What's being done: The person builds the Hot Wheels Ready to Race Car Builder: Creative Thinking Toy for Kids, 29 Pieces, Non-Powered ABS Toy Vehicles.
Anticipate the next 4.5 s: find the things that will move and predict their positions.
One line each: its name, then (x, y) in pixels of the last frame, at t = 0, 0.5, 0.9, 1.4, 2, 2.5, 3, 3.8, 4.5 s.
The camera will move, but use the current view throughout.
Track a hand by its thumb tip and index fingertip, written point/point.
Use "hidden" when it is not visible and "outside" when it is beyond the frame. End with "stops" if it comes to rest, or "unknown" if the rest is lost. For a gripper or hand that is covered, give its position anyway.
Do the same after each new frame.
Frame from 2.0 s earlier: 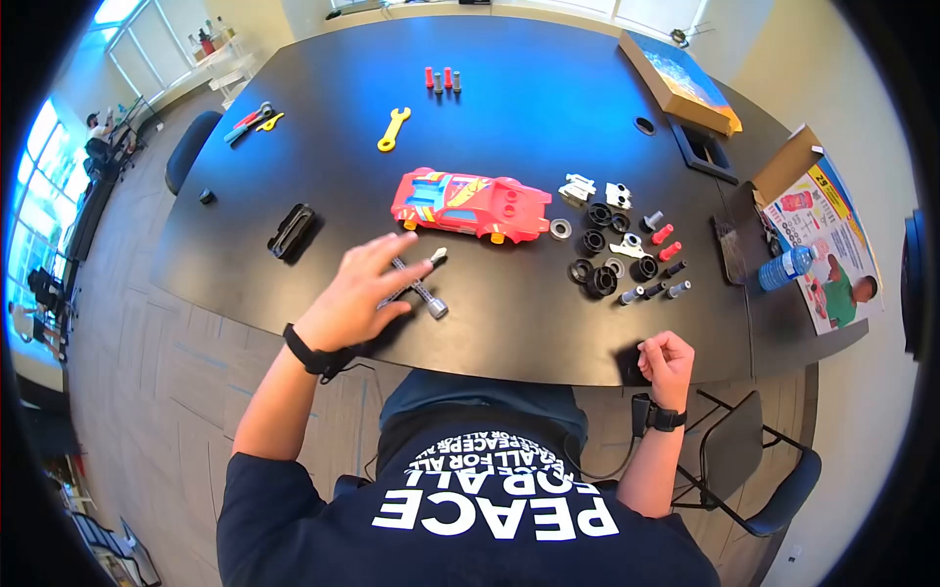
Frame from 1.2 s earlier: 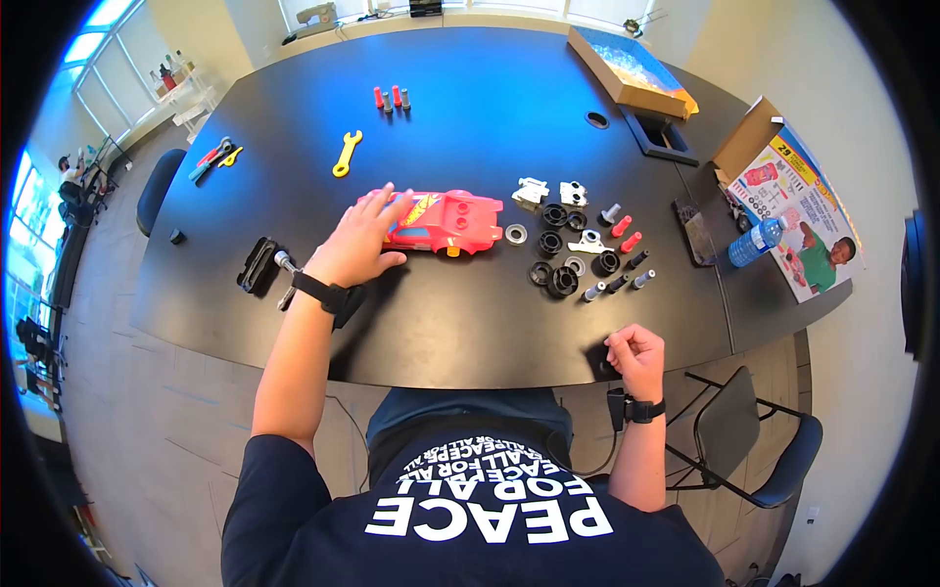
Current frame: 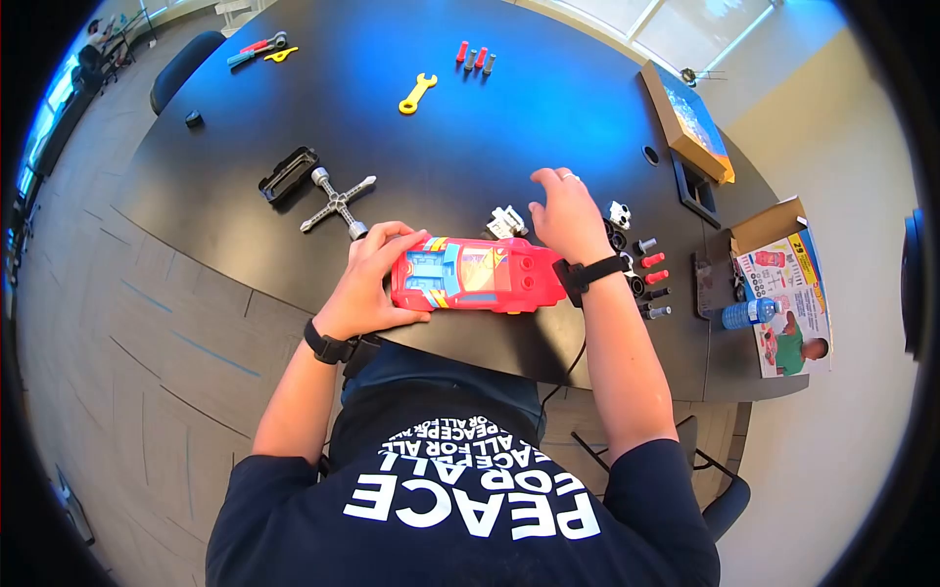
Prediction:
red toy car body: (477, 276) (469, 276) (464, 279) (471, 279) (462, 274) (478, 282) (484, 283) (498, 285) (510, 287)
chrome ribbed engine piece: (507, 223) (500, 219) (431, 277) (432, 281) (428, 270) stops
chrome engine piece with two holes: (620, 214) (620, 214) (620, 214) (620, 214) (620, 214) (618, 215) (567, 269) (535, 288) (529, 293)
red plastic screw: (656, 276) (656, 276) (656, 276) (656, 276) (656, 276) (656, 276) (656, 276) (656, 276) (686, 264)
left hand: (421, 312)/(424, 232) (427, 320)/(424, 235) (427, 328)/(416, 231) (430, 324)/(423, 240) (427, 319)/(426, 248) (417, 318)/(431, 261) (413, 309)/(435, 256) (430, 316)/(440, 248) (512, 320)/(533, 274)
right hand: (536, 197)/(539, 183) (497, 219)/(499, 199) (421, 272)/(447, 255) (432, 268)/(441, 254) (507, 258)/(501, 226) (626, 223)/(620, 196) (574, 286)/(573, 248) (586, 293)/(596, 258) (687, 264)/(687, 254)

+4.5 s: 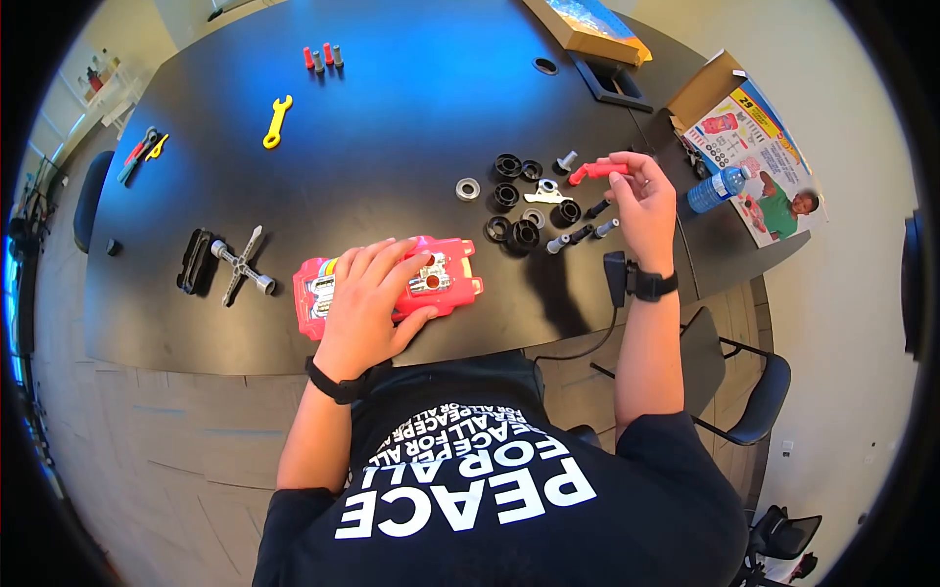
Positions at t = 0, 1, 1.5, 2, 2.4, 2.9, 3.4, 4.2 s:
red toy car body: (394, 285) (384, 290) (362, 298) (362, 298) (362, 298) (369, 294) (382, 291) (386, 295)
gray cross wrench: (242, 266) (242, 266) (242, 266) (244, 264) (262, 272) (478, 237) (440, 246) (426, 249)
red plastic screw: (607, 169) (431, 261) stops
left hand: (428, 308)/(426, 255) (426, 305)/(412, 239) (343, 285)/(335, 237) (226, 293)/(224, 263) (221, 278)/(224, 252) (420, 311)/(395, 241) (423, 325)/(416, 257) (422, 324)/(414, 253)
right hand: (609, 167)/(605, 156) (555, 215)/(557, 196) (555, 241)/(561, 224) (524, 250)/(524, 233) (402, 290)/(392, 254) (496, 236)/(487, 224) (465, 227)/(453, 228) (426, 248)/(443, 220)

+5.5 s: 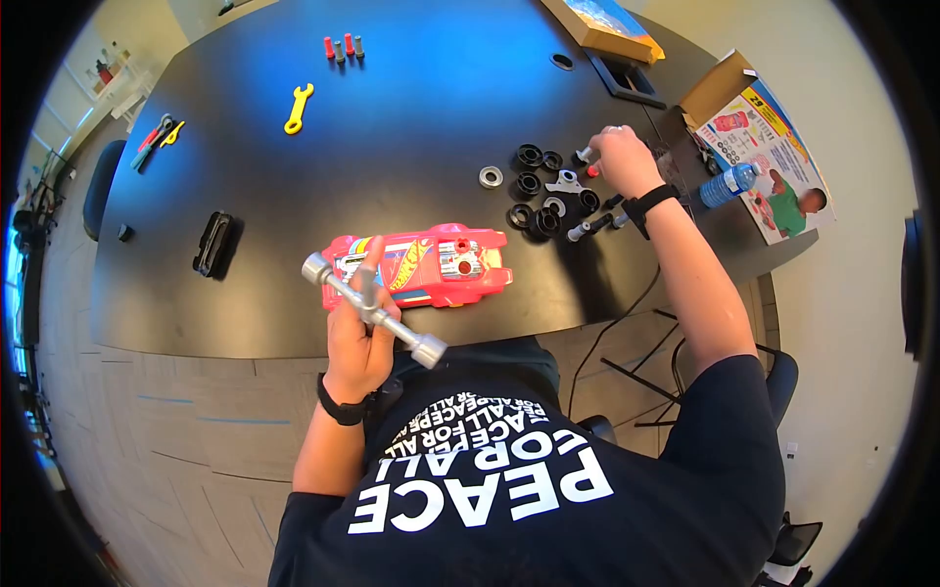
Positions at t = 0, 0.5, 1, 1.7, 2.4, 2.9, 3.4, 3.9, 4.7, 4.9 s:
gray cross wrench: (372, 308) (335, 325) (335, 332) (486, 261) (471, 260) (481, 261) (490, 263) (475, 254) (470, 252) (481, 251)
red plastic screw: (593, 170) (601, 140) (470, 258) hidden hidden hidden hidden hidden hidden hidden
left hand: (386, 301)/(357, 238) (359, 326)/(381, 270) (357, 333)/(373, 297) (481, 276)/(471, 244) (466, 270)/(459, 251) (464, 267)/(461, 247) (464, 276)/(459, 243) (463, 273)/(458, 247) (448, 289)/(437, 247) (449, 290)/(439, 247)
right hand: (599, 156)/(598, 146) (609, 147)/(598, 142) (470, 270)/(473, 253) (520, 254)/(504, 235) (504, 234)/(491, 228) (465, 241)/(482, 217) (483, 239)/(500, 209) (472, 240)/(495, 218) (465, 246)/(484, 217) (479, 240)/(493, 215)

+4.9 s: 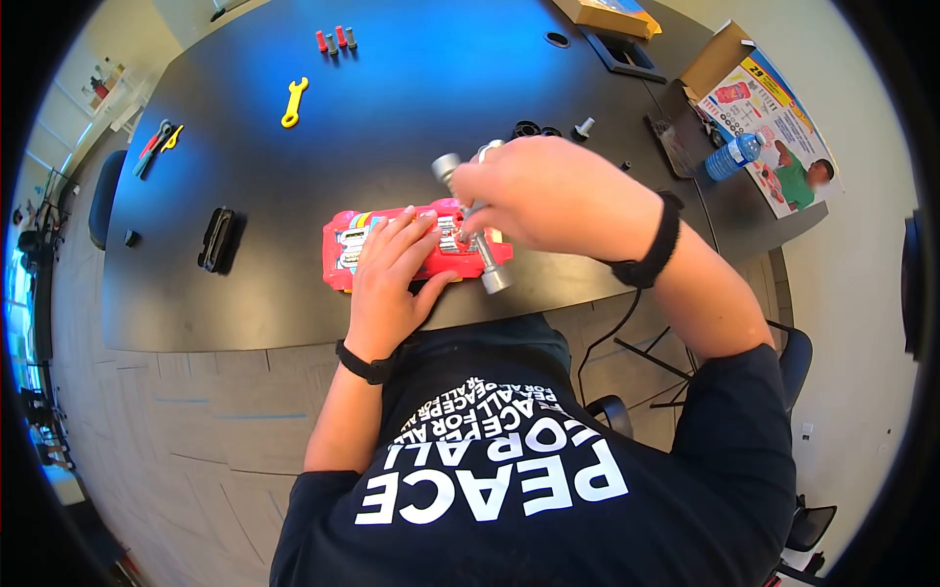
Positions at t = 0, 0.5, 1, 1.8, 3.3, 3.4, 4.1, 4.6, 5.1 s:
red toy car body: (419, 247) (424, 245) (422, 252) (396, 252) (394, 249) (394, 250) (385, 248) stops
gray cross wrench: (472, 220) (675, 202) (667, 201) (653, 201) stops
black toy wheel: (546, 198) (546, 198) (546, 198) (455, 270) (437, 236) stops
black wheel rim ring: (521, 192) (521, 192) (521, 192) (521, 192) (499, 212) (496, 225) (436, 239) stops
left hand: (451, 269)/(438, 226) (392, 279)/(366, 206) (380, 315)/(359, 226) (353, 302)/(336, 246) (342, 298)/(330, 246) (342, 298)/(331, 246) (341, 299)/(331, 246) (341, 297)/(331, 247) (320, 290)/(332, 255)
right hand: (475, 214)/(487, 188) (688, 203)/(687, 203) (621, 187)/(634, 169) (475, 287)/(454, 242) (517, 199)/(503, 186) (510, 209)/(495, 199) (452, 226)/(440, 219) (446, 250)/(442, 223) (442, 253)/(441, 199)

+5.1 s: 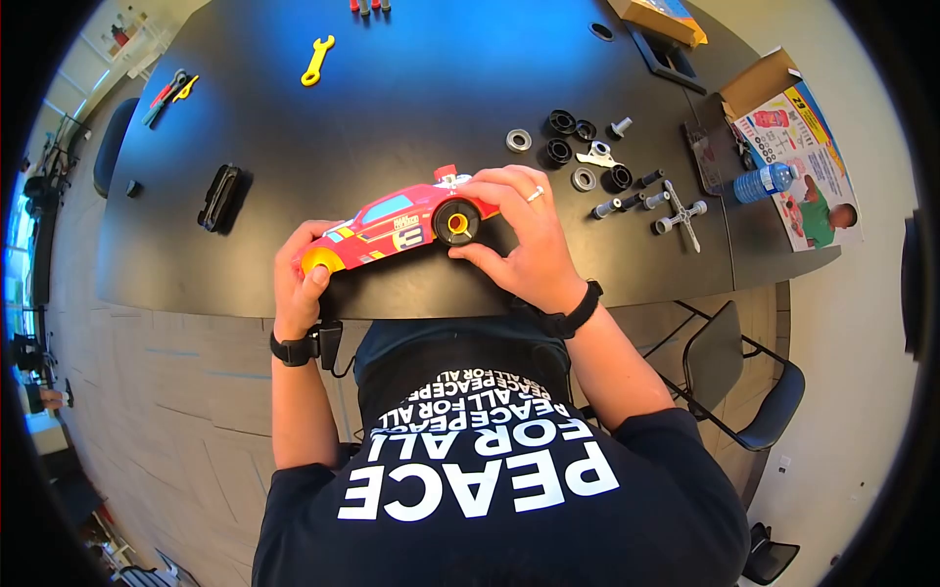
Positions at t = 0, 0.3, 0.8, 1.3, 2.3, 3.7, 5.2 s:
red toy car body: (394, 227) (411, 222) (426, 221) (414, 221) (413, 222) (426, 247) (437, 221)
gray cross wrench: (681, 216) (681, 216) (681, 216) (681, 216) (681, 216) (514, 235) (675, 245)
black plastic screw: (632, 201) (632, 201) (632, 201) (638, 187) (467, 220) (491, 248) (486, 208)
left hand: (323, 266)/(340, 227) (398, 271)/(343, 187) (444, 239)/(434, 184) (442, 240)/(430, 184) (448, 242)/(434, 186) (466, 266)/(468, 206) (466, 235)/(455, 177)
right hand: (459, 240)/(466, 184) (467, 247)/(480, 181) (638, 205)/(645, 186) (657, 187)/(625, 150) (580, 194)/(599, 154) (547, 228)/(550, 200) (688, 254)/(690, 252)

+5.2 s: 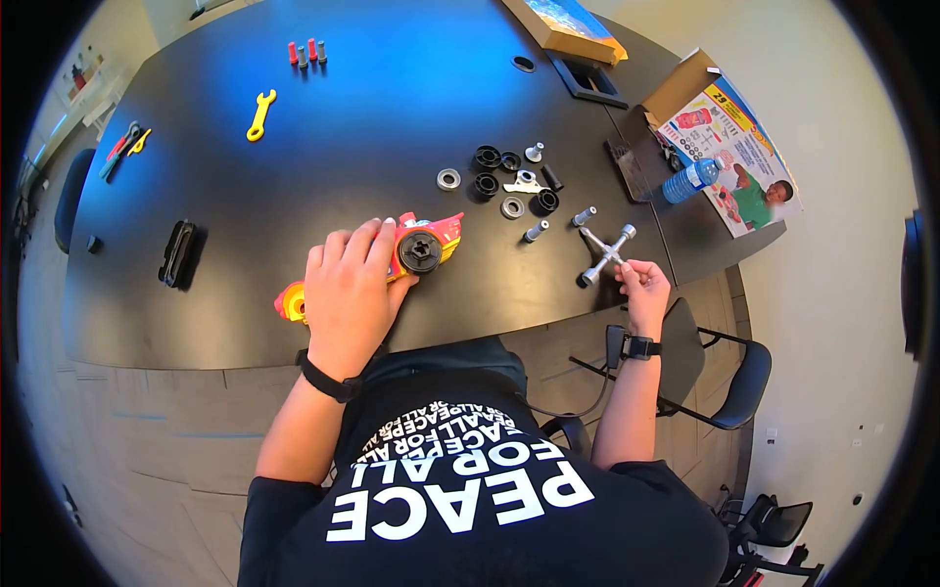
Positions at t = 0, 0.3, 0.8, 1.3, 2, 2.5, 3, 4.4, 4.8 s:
gray cross wrench: (608, 254) (588, 247) (577, 248) stops
black toy wheel: (543, 203) (543, 203) (543, 203) (536, 229) (394, 328) (331, 323) hidden (303, 330) (305, 325)
gray plastic screw: (535, 230) (535, 230) (535, 230) (535, 230) (535, 230) (541, 258) (546, 284) hidden hidden
gray wheel rim ring: (513, 207) (513, 207) (513, 207) (513, 207) (513, 207) (513, 207) (513, 207) (339, 318) (330, 318)
left hand: (407, 271)/(391, 219) (383, 312)/(351, 240) (337, 307)/(299, 258) (334, 308)/(305, 271) (363, 318)/(329, 285) (368, 318)/(332, 288) unknown
right hand: (624, 260)/(625, 258) (594, 234)/(604, 226) (563, 193)/(559, 174) (547, 239)/(533, 205) (442, 348)/(430, 298) (424, 316)/(427, 267) (535, 290)/(540, 267) (355, 306)/(346, 293) (349, 326)/(324, 302)

